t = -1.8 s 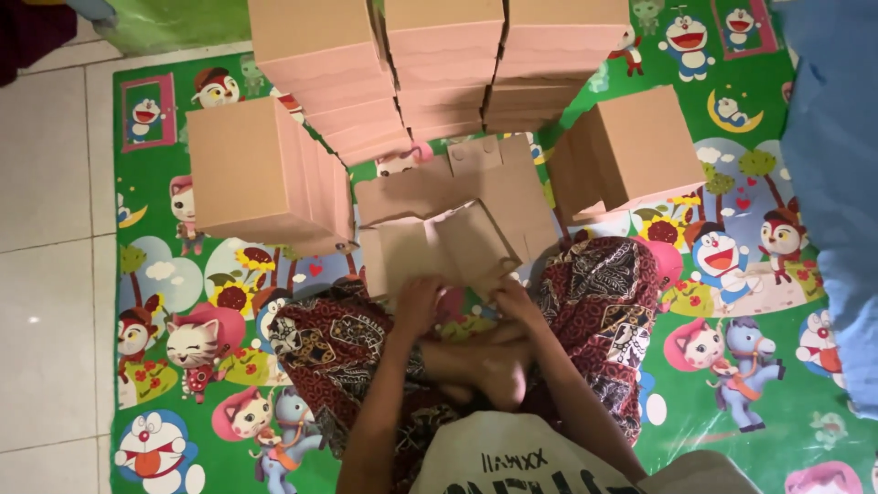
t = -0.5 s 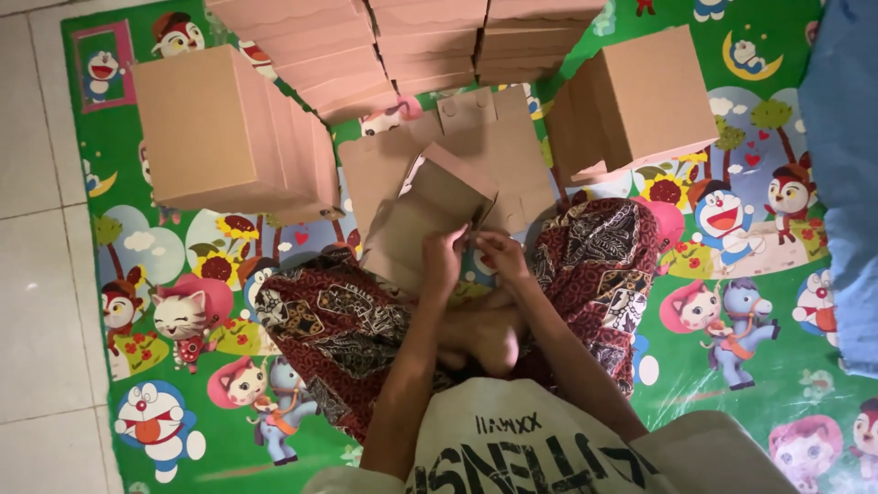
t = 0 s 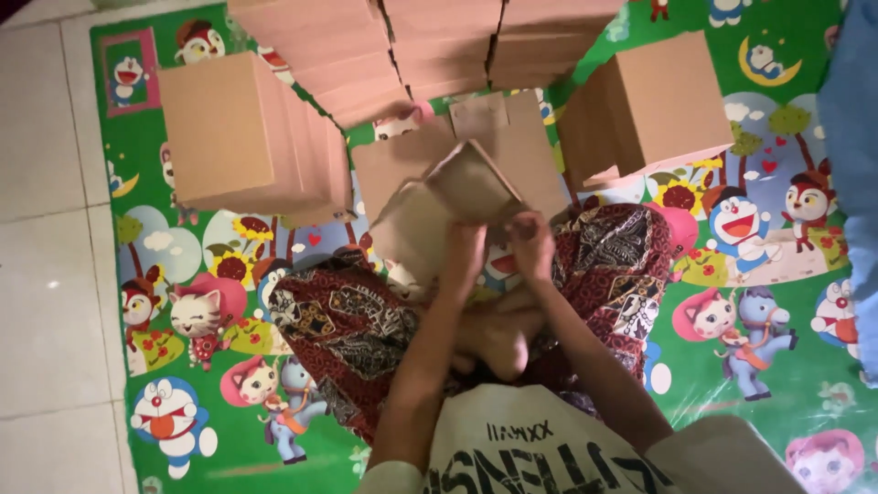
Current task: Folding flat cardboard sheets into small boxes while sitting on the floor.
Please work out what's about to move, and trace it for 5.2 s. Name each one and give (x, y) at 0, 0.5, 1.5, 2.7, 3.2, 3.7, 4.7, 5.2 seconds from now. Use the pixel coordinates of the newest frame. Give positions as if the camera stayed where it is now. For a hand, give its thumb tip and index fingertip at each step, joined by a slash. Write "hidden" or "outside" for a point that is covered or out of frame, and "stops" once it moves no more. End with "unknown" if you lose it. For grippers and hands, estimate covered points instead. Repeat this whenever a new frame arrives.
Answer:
small brown cardboard box: (446, 213) (445, 193) (444, 178) (468, 207) (458, 211) (456, 214) (443, 217) (446, 212)
left hand: (482, 224)/(485, 227) (475, 222)/(470, 234) (451, 224)/(439, 211) (442, 267)/(433, 228) (498, 190)/(475, 175) (490, 209)/(488, 195) (497, 208)/(477, 200) (474, 215)/(470, 220)
right hand: (502, 227)/(508, 217) (509, 218)/(497, 212) (500, 179)/(511, 162) (504, 178)/(521, 151) (509, 191)/(506, 173) (501, 202)/(505, 192) (499, 226)/(488, 218) (497, 242)/(489, 211)

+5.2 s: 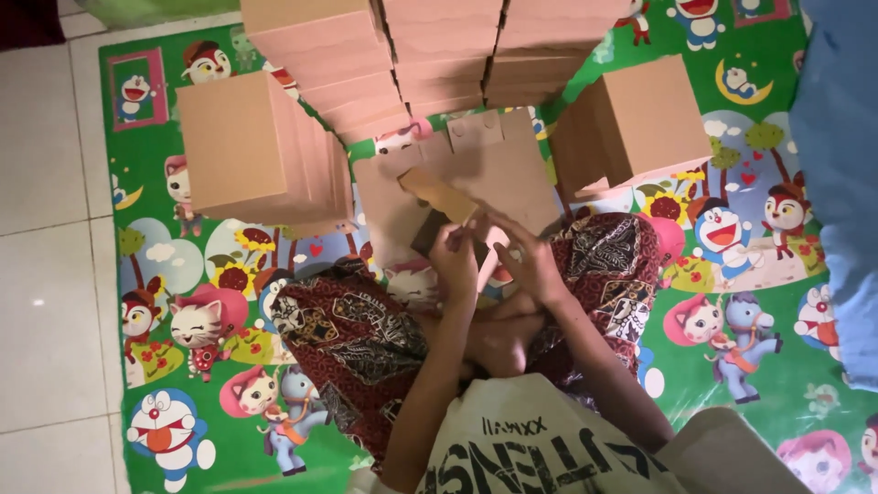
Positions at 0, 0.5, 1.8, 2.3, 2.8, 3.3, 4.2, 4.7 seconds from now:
left hand: (475, 226)/(470, 231) (501, 228)/(493, 232) (456, 275)/(432, 265) (479, 280)/(442, 272) (482, 287)/(474, 277) (478, 273)/(469, 264) (491, 281)/(481, 264) (488, 279)/(488, 260)
right hand: (498, 251)/(489, 222) (496, 244)/(499, 209) (492, 268)/(491, 289) (488, 279)/(487, 281) (493, 279)/(496, 269) (489, 277)/(491, 266) (490, 278)/(490, 270) (488, 269)/(493, 271)

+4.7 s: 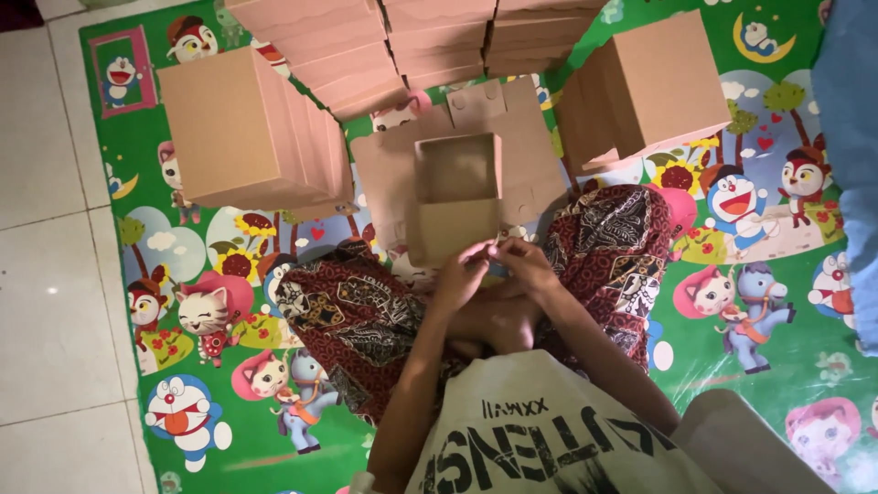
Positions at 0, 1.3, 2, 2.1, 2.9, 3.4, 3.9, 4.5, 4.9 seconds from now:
small brown cardboard box: (457, 200) (447, 203) (429, 188) (430, 187) (446, 191) (438, 178) (433, 200) (437, 193) (441, 195)
left hand: (488, 263)/(489, 244) (439, 234)/(402, 214) (375, 188)/(369, 166) (378, 180)/(372, 161) (408, 212)/(397, 180) (389, 176)/(389, 158) (390, 217)/(386, 182) (411, 216)/(403, 214) (420, 219)/(406, 213)
right hand: (488, 253)/(494, 255) (441, 256)/(438, 247) (465, 164)/(459, 139) (474, 159)/(464, 148) (489, 170)/(485, 162) (487, 148)/(484, 146) (488, 199)/(482, 193) (478, 205)/(479, 193) (479, 201)/(489, 189)

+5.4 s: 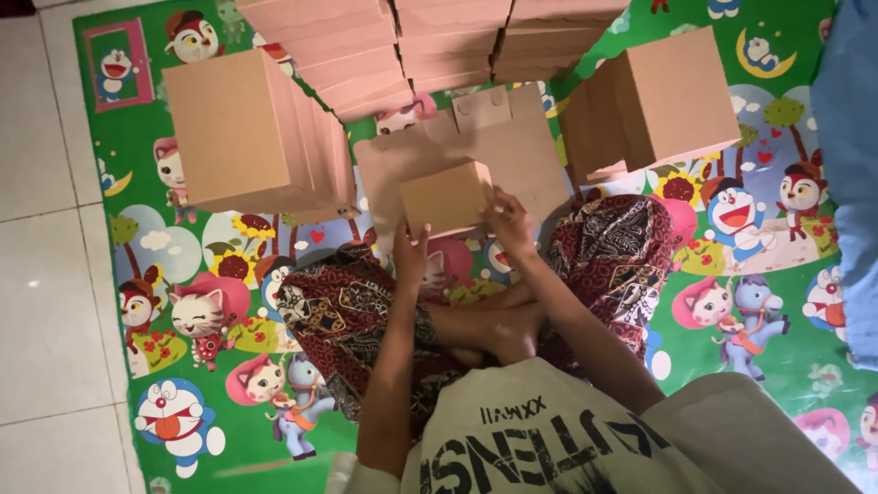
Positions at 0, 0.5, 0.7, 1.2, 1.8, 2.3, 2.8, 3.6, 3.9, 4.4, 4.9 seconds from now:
small brown cardboard box: (446, 200) (442, 198) (439, 197) (443, 196) (467, 223) (469, 206) (484, 198) (448, 258) (453, 264) (452, 258) (157, 104)
left hand: (431, 225)/(416, 224) (439, 222)/(412, 202) (472, 243)/(469, 191) (456, 228)/(440, 183) (447, 235)/(431, 219) (471, 240)/(455, 216) (490, 226)/(478, 193) (435, 277)/(389, 262) (436, 277)/(388, 266) (436, 272)/(382, 261) (167, 168)/(85, 195)
right hand: (482, 208)/(490, 193) (498, 216)/(495, 208) (498, 223)/(494, 208) (472, 215)/(474, 202) (473, 234)/(476, 226) (478, 236)/(475, 217) (521, 194)/(518, 199) (507, 246)/(501, 236) (507, 249)/(498, 242) (516, 251)/(505, 237) (565, 272)/(556, 241)

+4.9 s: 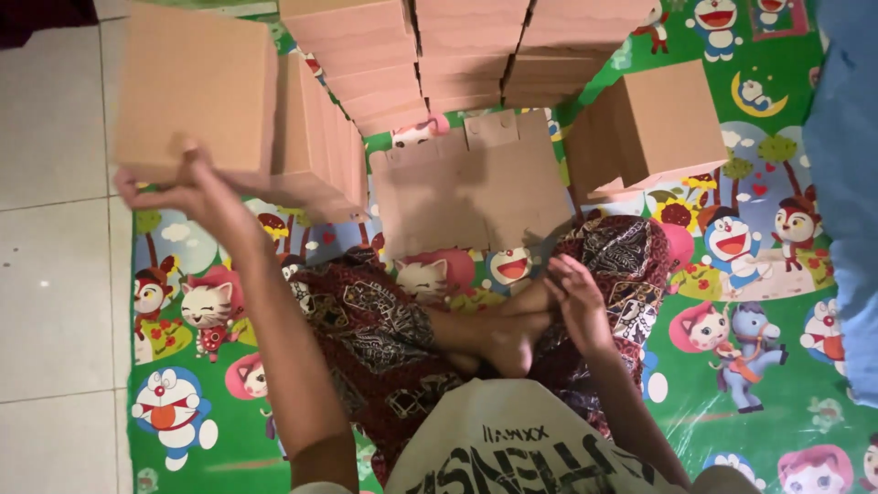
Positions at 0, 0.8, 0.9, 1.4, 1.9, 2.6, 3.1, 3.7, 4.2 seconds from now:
small brown cardboard box: (196, 96) (231, 93) (236, 96) (212, 111) (490, 314) (723, 100) (722, 106) (704, 107) (688, 92)
left hand: (198, 156)/(119, 174) (221, 141)/(186, 156) (224, 144)/(194, 154) (175, 173)/(175, 166) (440, 309)/(429, 235) (411, 290)/(417, 268) (408, 280)/(415, 268) (398, 269)/(409, 261) (444, 269)/(436, 226)
right hand: (567, 288)/(559, 257) (539, 269)/(534, 245) (540, 262)/(535, 240) (518, 262)/(510, 242) (609, 294)/(561, 231) (775, 129)/(768, 114) (792, 129)/(770, 116) (787, 125)/(765, 119) (526, 225)/(545, 189)

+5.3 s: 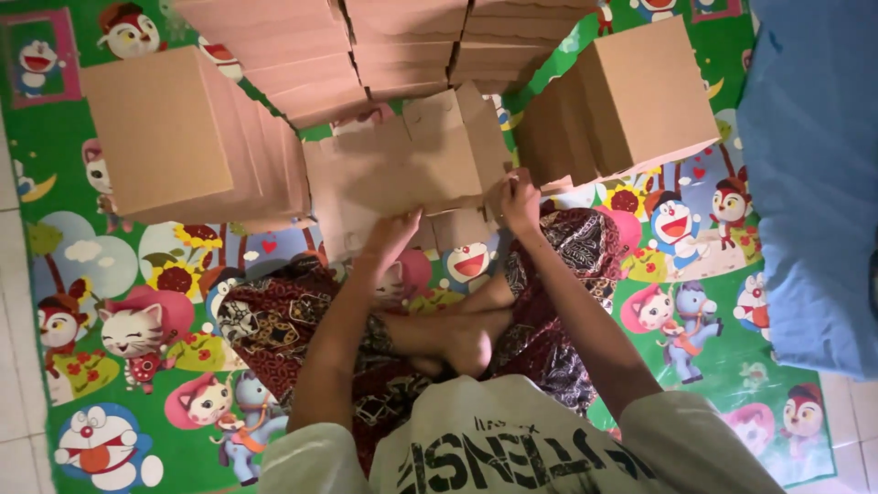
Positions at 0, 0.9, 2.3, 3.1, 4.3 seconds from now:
left hand: (412, 225)/(420, 211) (465, 235)/(460, 207) (474, 277)/(452, 219) (472, 275)/(462, 231) (441, 245)/(415, 203)
right hand: (503, 183)/(506, 182) (503, 196)/(501, 181) (453, 169)/(446, 141) (464, 215)/(479, 195) (456, 262)/(456, 242)

